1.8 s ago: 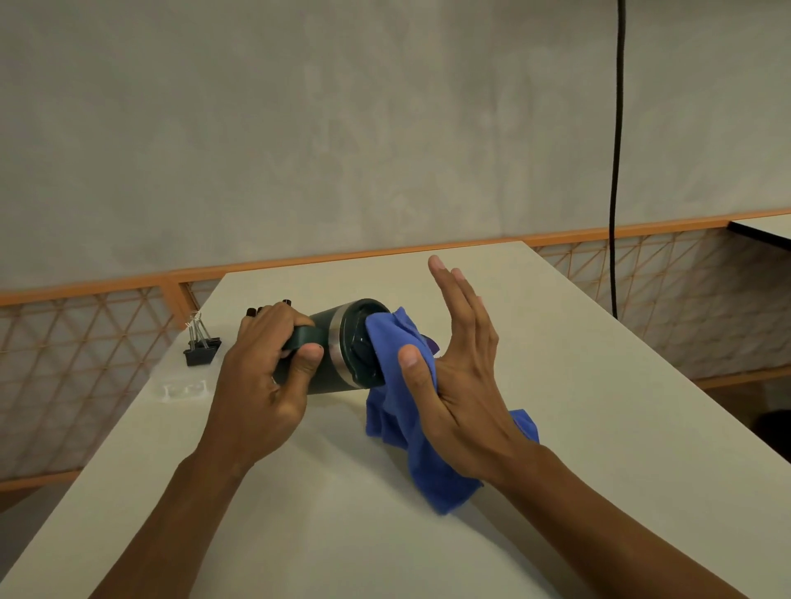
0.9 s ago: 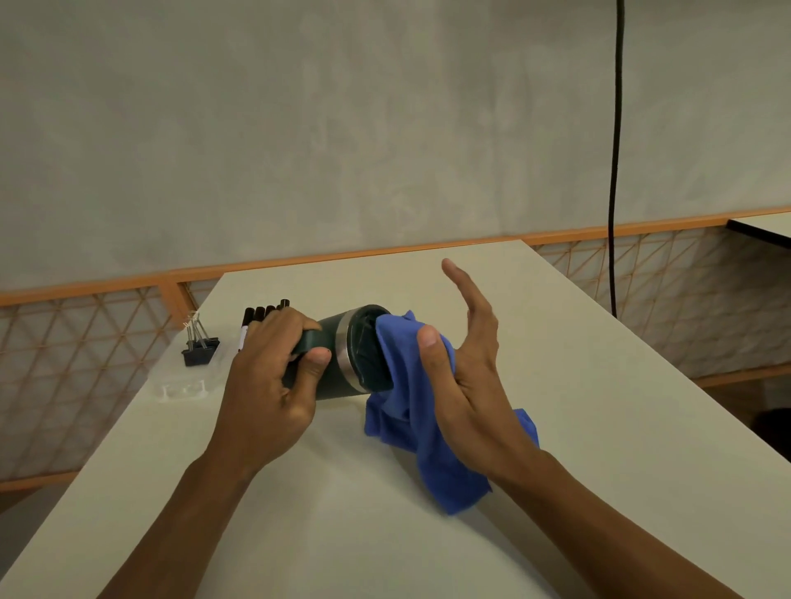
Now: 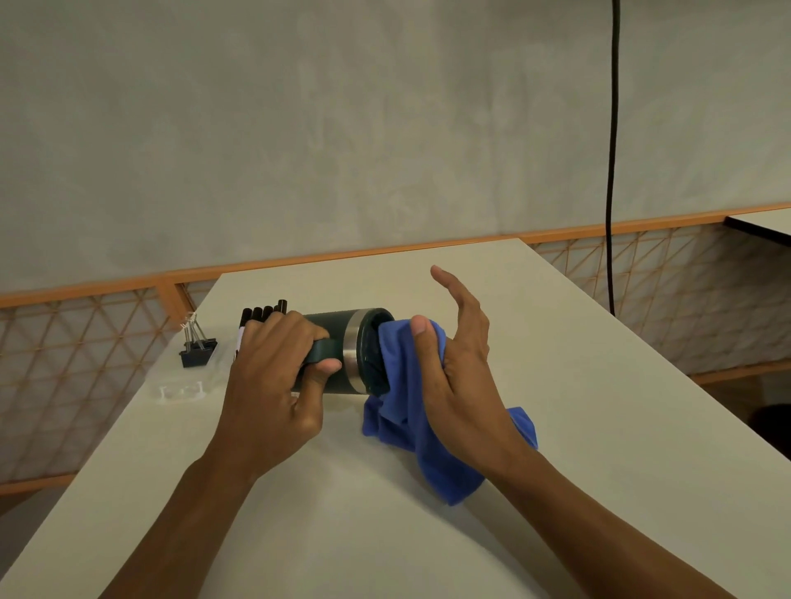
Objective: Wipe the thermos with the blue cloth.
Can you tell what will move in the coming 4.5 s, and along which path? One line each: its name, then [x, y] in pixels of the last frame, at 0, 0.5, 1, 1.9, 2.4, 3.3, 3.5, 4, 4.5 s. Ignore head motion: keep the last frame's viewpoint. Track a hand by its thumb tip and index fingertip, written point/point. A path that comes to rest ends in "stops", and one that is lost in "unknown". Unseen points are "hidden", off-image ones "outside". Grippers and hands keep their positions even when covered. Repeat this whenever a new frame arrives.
dark green thermos mug: [339, 352] [348, 354] [349, 350] [349, 360] [365, 369] [355, 365] [351, 373] [345, 366] [337, 352]
blue cloth: [413, 411] [419, 410] [425, 417] [429, 409] [433, 416] [431, 405] [428, 410] [426, 409] [419, 420]
left hand: [325, 350]/[316, 352] [342, 357]/[331, 353] [331, 354]/[323, 351] [333, 357]/[326, 357] [357, 370]/[347, 366] [343, 354]/[329, 369] [340, 353]/[326, 369] [329, 350]/[319, 358] [316, 340]/[307, 347]
right hand: [423, 322]/[441, 276] [427, 323]/[442, 275] [433, 328]/[435, 294] [428, 354]/[423, 360] [415, 367]/[423, 365] [414, 334]/[418, 340] [407, 330]/[399, 323] [407, 341]/[408, 346] [426, 387]/[419, 402]

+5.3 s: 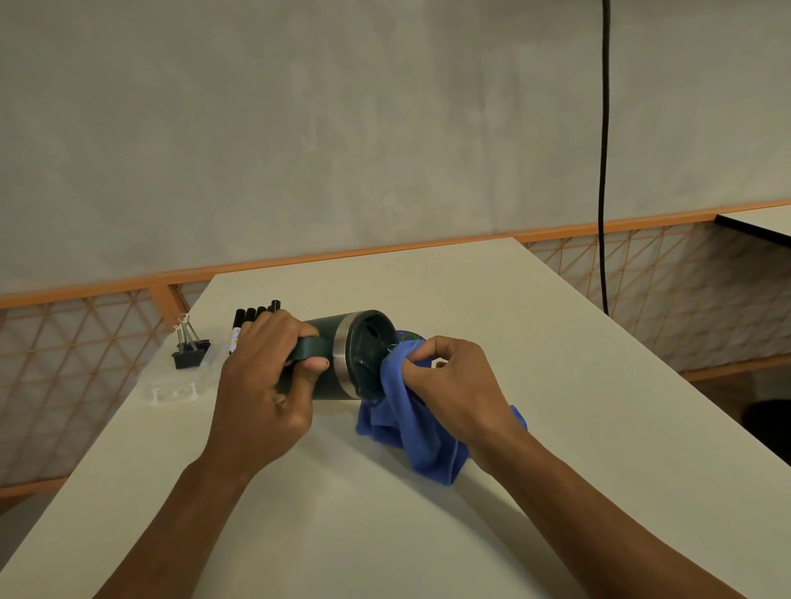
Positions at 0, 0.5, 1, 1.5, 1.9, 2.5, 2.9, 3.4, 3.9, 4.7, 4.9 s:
dark green thermos mug: [335, 356] [334, 356] [320, 347] [312, 344] [312, 339] [315, 343] [319, 346] [320, 342] [317, 344] [317, 333] [318, 336]
blue cloth: [413, 416] [413, 414] [390, 406] [380, 418] [380, 421] [365, 430] [365, 427] [374, 446] [364, 448] [373, 444] [393, 440]
left hand: [316, 347]/[306, 352] [318, 346]/[306, 352] [298, 336]/[295, 339] [289, 332]/[285, 338] [285, 327]/[280, 337] [299, 332]/[295, 339] [304, 334]/[299, 341] [290, 330]/[286, 338] [290, 333]/[291, 341] [283, 326]/[280, 337] [277, 323]/[281, 336]
right hand: [406, 364]/[403, 369] [400, 365]/[403, 361] [391, 386]/[381, 356] [371, 383]/[374, 360] [369, 381]/[374, 358] [352, 376]/[348, 335] [354, 375]/[353, 330] [364, 391]/[357, 371] [344, 382]/[333, 361] [355, 373]/[334, 353] [390, 359]/[373, 361]

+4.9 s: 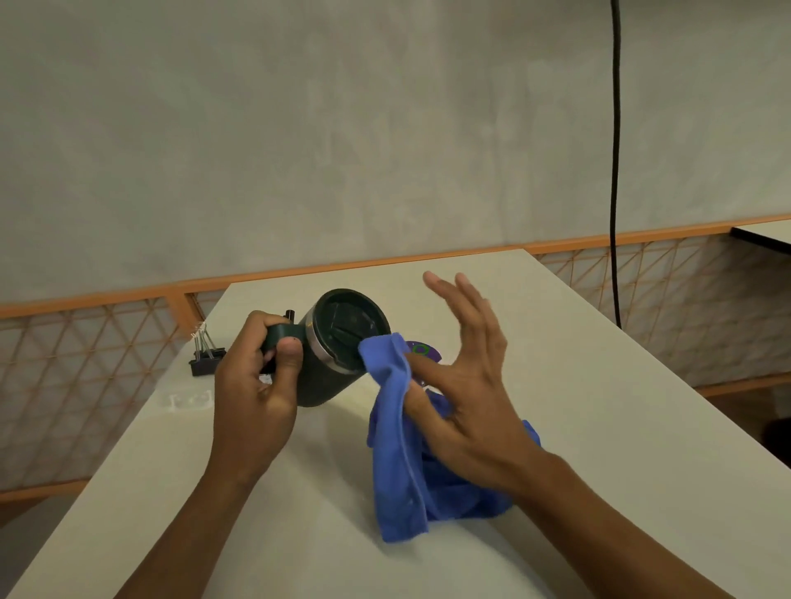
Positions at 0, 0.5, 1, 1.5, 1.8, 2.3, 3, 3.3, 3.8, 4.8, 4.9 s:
dark green thermos mug: [334, 347] [336, 362] [332, 361] [327, 370] [335, 369] [335, 362] [386, 364] [399, 389] [392, 375] [321, 326] [322, 327]
blue cloth: [408, 451] [401, 433] [389, 457] [387, 430] [386, 437] [433, 475] [433, 475] [433, 475] [433, 475] [451, 434] [454, 430]
left hand: [294, 333]/[298, 347] [275, 322]/[312, 324] [273, 317]/[303, 334] [278, 325]/[306, 348] [283, 329]/[310, 351] [281, 330]/[306, 349] [348, 372]/[340, 324] [357, 445]/[350, 334] [358, 439]/[341, 337] [312, 369]/[274, 324] [311, 367]/[272, 321]
right hand: [404, 370]/[387, 372] [391, 384]/[381, 334] [365, 421]/[342, 416] [390, 354]/[362, 328] [380, 413]/[352, 415] [381, 415]/[393, 354] [413, 437]/[416, 307] [437, 449]/[416, 327] [433, 425]/[412, 314] [452, 379]/[476, 408] [459, 362]/[491, 396]

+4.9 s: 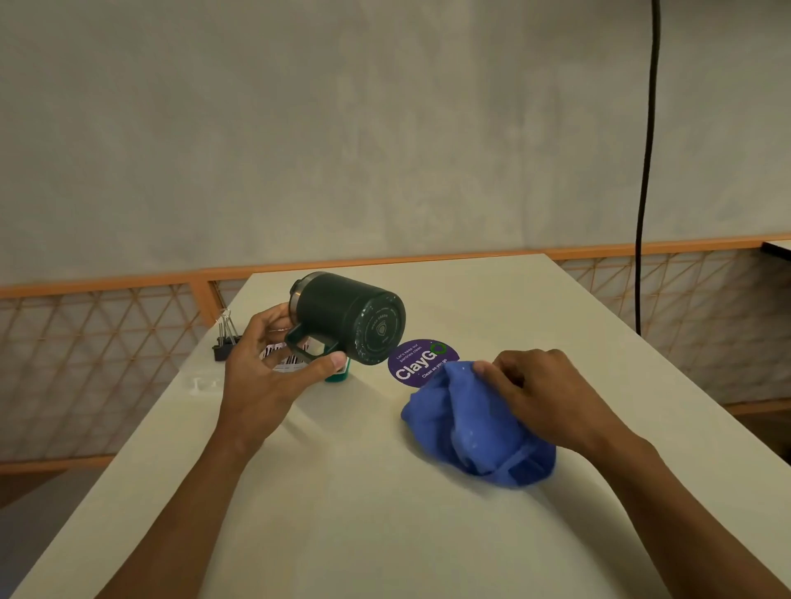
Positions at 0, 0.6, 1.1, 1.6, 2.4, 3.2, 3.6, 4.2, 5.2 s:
dark green thermos mug: [347, 319] [354, 322] [365, 326] [360, 344] [361, 344] [363, 327] [337, 317] [359, 321] [372, 343]
blue cloth: [476, 427] [435, 396] [432, 404] [446, 401] [419, 399] [417, 400] [438, 404] [443, 389] [438, 398]
left hand: [335, 357]/[298, 310] [351, 358]/[305, 309] [355, 361]/[316, 313] [360, 373]/[322, 319] [333, 340]/[325, 324] [344, 330]/[319, 319] [309, 313]/[294, 310] [345, 335]/[315, 312] [374, 360]/[329, 313]
right hand: [480, 362]/[511, 397] [454, 375]/[427, 352] [422, 357]/[413, 369] [429, 356]/[448, 383] [414, 402]/[443, 418] [391, 389]/[370, 344] [445, 355]/[433, 387] [391, 377]/[371, 369] [432, 342]/[425, 379]

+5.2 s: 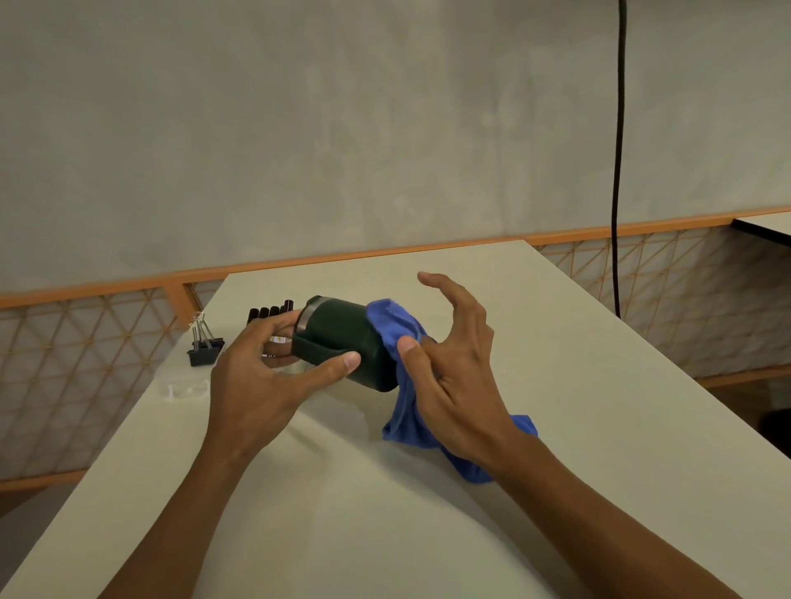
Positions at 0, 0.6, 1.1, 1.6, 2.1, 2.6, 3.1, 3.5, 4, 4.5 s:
dark green thermos mug: [347, 340] [351, 329] [350, 316] [369, 328] [410, 363] [417, 342] [361, 347] [372, 337] [375, 328] [363, 307]
blue cloth: [412, 393] [429, 397] [423, 414] [430, 422] [467, 441] [444, 428] [415, 402] [413, 408] [420, 407] [443, 424]
left hand: [349, 357]/[302, 311] [336, 341]/[296, 304] [356, 362]/[295, 308] [367, 391]/[311, 308] [382, 427]/[365, 313] [350, 346]/[361, 336] [337, 344]/[344, 356] [355, 353]/[355, 351] [377, 366]/[373, 357] [371, 360]/[356, 351]
right hand: [407, 335]/[402, 373] [431, 323]/[435, 290] [425, 346]/[408, 337] [430, 350]/[432, 325] [429, 399]/[421, 346] [408, 390]/[443, 323] [424, 350]/[401, 351] [420, 349]/[403, 342] [426, 333]/[438, 323] [439, 334]/[438, 353]

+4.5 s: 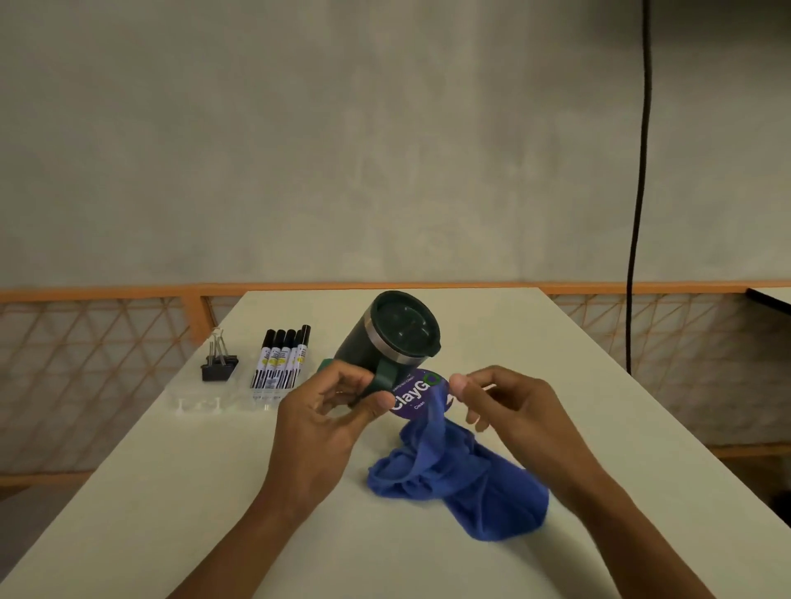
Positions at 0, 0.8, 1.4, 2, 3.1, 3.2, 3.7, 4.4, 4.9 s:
dark green thermos mug: [386, 343] [405, 367] [388, 427] [396, 369] [384, 343] stops
blue cloth: [455, 472] [448, 490] stops
left hand: [389, 398]/[374, 386] [412, 430]/[386, 422] [360, 392]/[374, 375] [371, 397]/[366, 360] [402, 482]/[392, 476] [402, 474]/[388, 473] [327, 381]/[308, 380] [336, 374]/[309, 367] [336, 368]/[310, 364]
right hand: [460, 378]/[456, 397] [426, 396]/[415, 409] [446, 386]/[430, 423] [450, 345]/[435, 375] [419, 322]/[414, 333] [421, 322]/[415, 332] [430, 340]/[431, 332] [429, 344]/[429, 335] [432, 351]/[437, 338]

